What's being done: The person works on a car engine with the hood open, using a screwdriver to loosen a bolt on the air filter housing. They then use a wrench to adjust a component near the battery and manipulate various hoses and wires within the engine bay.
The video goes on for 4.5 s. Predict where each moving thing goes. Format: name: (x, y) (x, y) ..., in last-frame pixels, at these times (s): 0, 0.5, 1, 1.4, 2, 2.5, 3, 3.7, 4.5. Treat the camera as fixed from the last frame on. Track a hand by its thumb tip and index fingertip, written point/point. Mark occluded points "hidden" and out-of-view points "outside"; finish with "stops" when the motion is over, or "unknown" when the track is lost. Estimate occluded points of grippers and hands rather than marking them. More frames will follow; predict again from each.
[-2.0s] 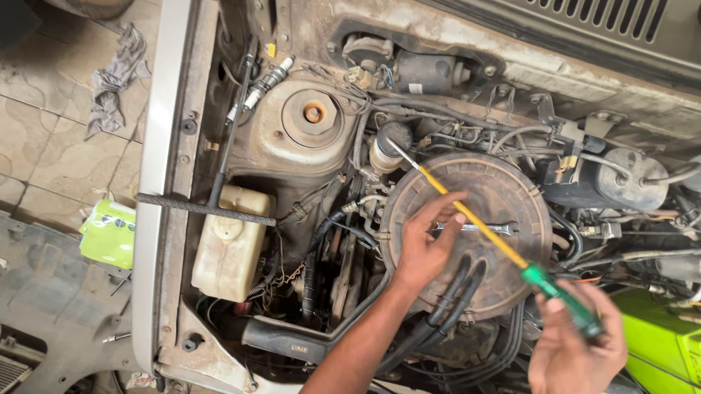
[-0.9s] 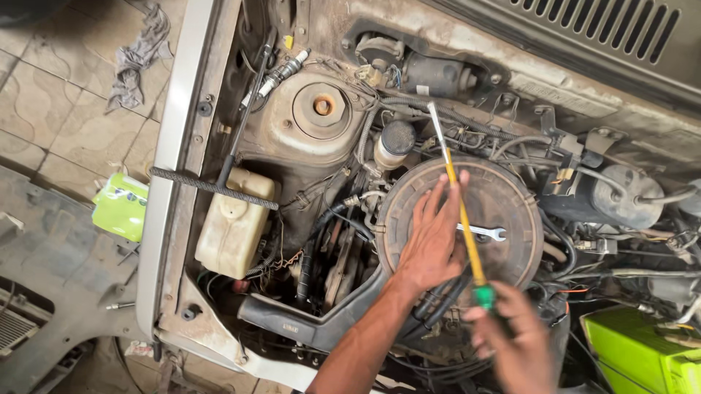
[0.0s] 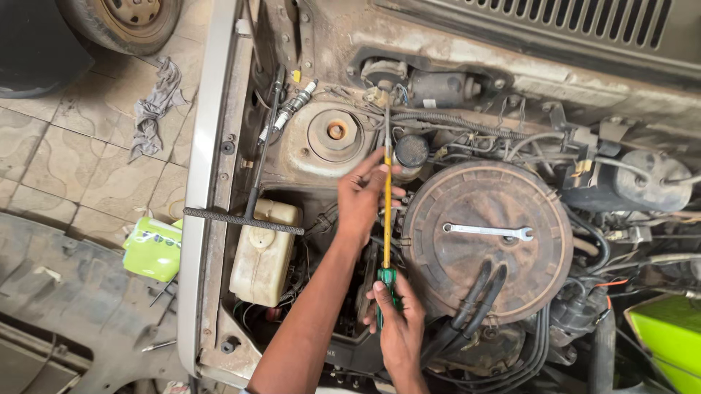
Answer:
long screwdriver with yellow shaft and green handle: (388, 213) (388, 208) (390, 207) (390, 208) (383, 212) (387, 210) (387, 207) (390, 210) (395, 200)
left hand: (384, 169)/(384, 148) (391, 158)/(390, 140) (393, 157)/(390, 139) (394, 157)/(390, 140) (392, 153)/(386, 139) (399, 153)/(391, 138) (391, 146)/(395, 139) (397, 157)/(404, 165) (400, 177)/(410, 184)
right hand: (380, 284)/(380, 269) (379, 272)/(380, 256) (381, 267)/(377, 259) (387, 271)/(383, 258) (384, 266)/(370, 262) (395, 269)/(372, 268) (398, 271)/(378, 255) (396, 274)/(385, 257) (399, 281)/(394, 267)

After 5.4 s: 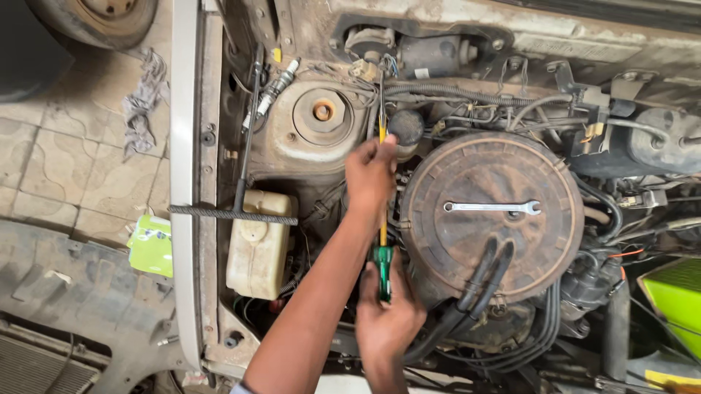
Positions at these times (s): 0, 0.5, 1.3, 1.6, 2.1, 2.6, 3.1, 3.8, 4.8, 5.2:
long screwdriver with yellow shaft and green handle: (383, 195) (379, 202) (392, 204) (394, 194) (394, 187) (394, 184) (393, 183) (381, 190) stops
left hand: (384, 138)/(398, 145) (383, 128)/(400, 142) (392, 127)/(406, 141) (389, 116)/(404, 116) (394, 112)/(406, 107) (394, 112)/(406, 108) (393, 111)/(407, 109) (386, 121)/(397, 131) (390, 125)/(380, 113) (385, 128)/(388, 117)
right hand: (376, 265)/(388, 247) (388, 264)/(375, 252) (383, 276)/(404, 254) (388, 267)/(409, 243) (387, 258)/(409, 237) (387, 258)/(407, 236) (412, 259)/(384, 239) (385, 265)/(369, 243) (366, 264)/(369, 246) (366, 264)/(378, 243)

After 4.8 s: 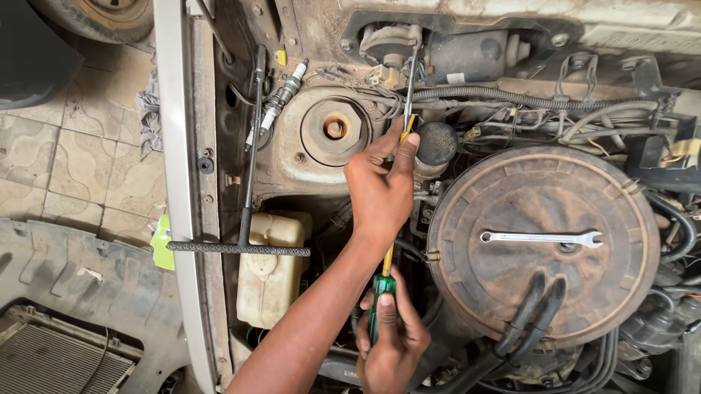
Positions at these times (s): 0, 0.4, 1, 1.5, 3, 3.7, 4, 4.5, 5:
long screwdriver with yellow shaft and green handle: (395, 208) (401, 207) (367, 212) (370, 210) (370, 214) (387, 337) outside outside outside
left hand: (414, 136)/(401, 119) (408, 139)/(411, 122) (373, 140)/(360, 119) (378, 140)/(368, 117) (380, 152)/(377, 147) (345, 197)/(368, 201) (368, 280)/(381, 292) (340, 325)/(359, 332) (354, 352)/(373, 351)
right hand: (386, 293)/(389, 268) (386, 295)/(400, 269) (372, 286)/(369, 254) (370, 283)/(369, 252) (368, 288)/(368, 261) (389, 351)/(400, 328) (397, 355)/(409, 335) (427, 374)/(435, 355) (489, 379)/(496, 364)

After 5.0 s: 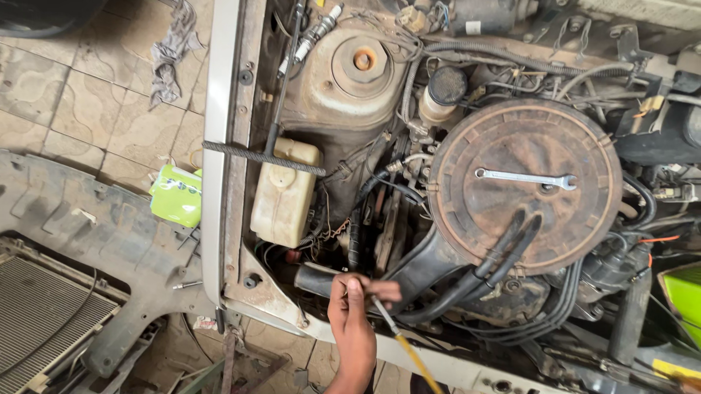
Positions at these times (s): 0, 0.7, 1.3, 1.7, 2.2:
long screwdriver with yellow shaft and green handle: (425, 372) (514, 203) (505, 181) (505, 187) (514, 198)
left hand: (352, 279)/(368, 283) (411, 317)/(397, 289) stops
right hand: (462, 330)/(469, 318) (580, 251)/(590, 232) (578, 234)/(583, 211) (574, 243)/(592, 222) (550, 271)/(585, 255)

